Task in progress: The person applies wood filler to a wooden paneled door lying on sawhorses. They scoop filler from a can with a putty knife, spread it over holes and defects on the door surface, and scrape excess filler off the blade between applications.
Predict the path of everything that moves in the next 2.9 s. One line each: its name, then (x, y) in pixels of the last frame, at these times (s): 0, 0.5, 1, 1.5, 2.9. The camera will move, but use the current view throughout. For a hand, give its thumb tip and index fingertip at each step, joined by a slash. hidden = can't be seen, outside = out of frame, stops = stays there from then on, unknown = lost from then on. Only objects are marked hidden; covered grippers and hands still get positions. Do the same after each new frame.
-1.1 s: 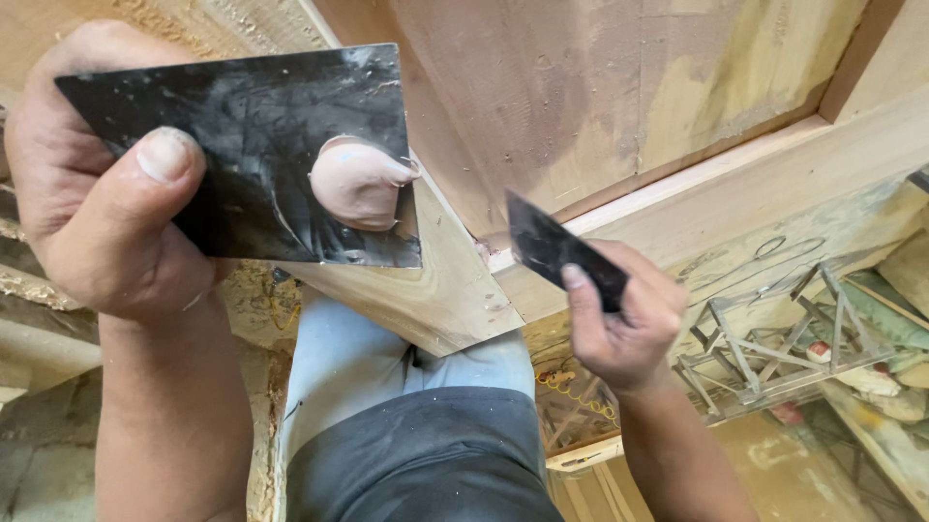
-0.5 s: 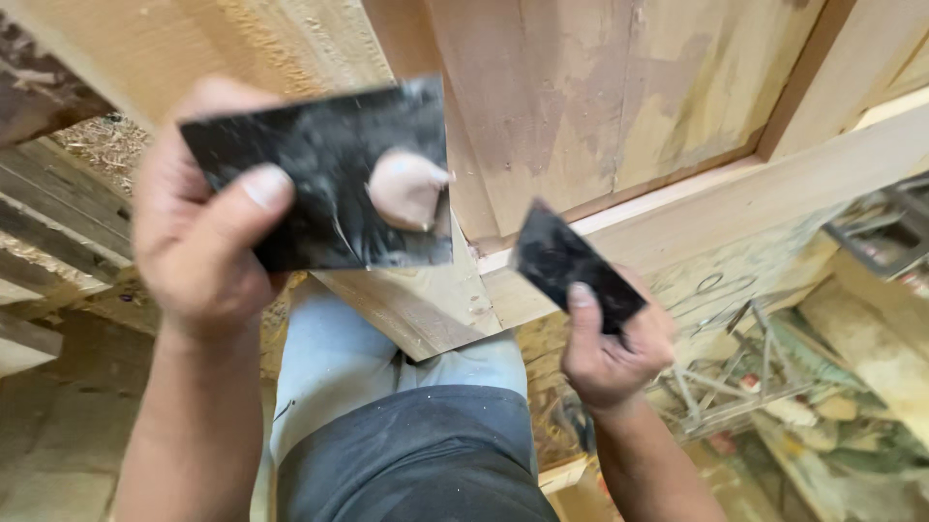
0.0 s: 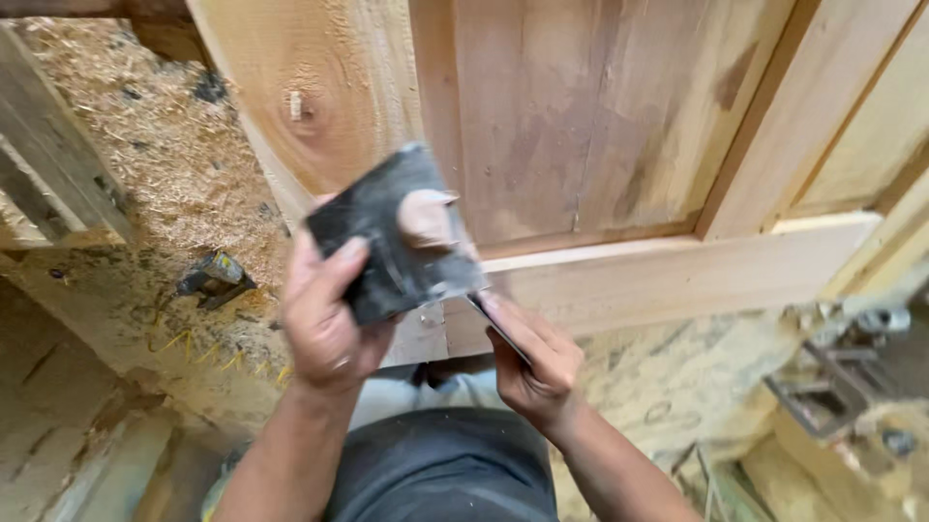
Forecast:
wide black scraper plate with pink filler: (392, 235) (335, 299) (363, 291) (367, 275) (615, 238)
narrow black putty blade: (496, 322) (489, 285) (477, 292) (506, 278) (800, 284)
left hand: (357, 250)/(354, 201) (308, 317)/(304, 290) (335, 305)/(332, 268) (343, 284)/(342, 251) (599, 240)/(600, 210)
right hand: (508, 318)/(505, 299) (508, 309)/(482, 272) (504, 313)/(474, 285) (531, 295)/(504, 271) (836, 291)/(811, 269)

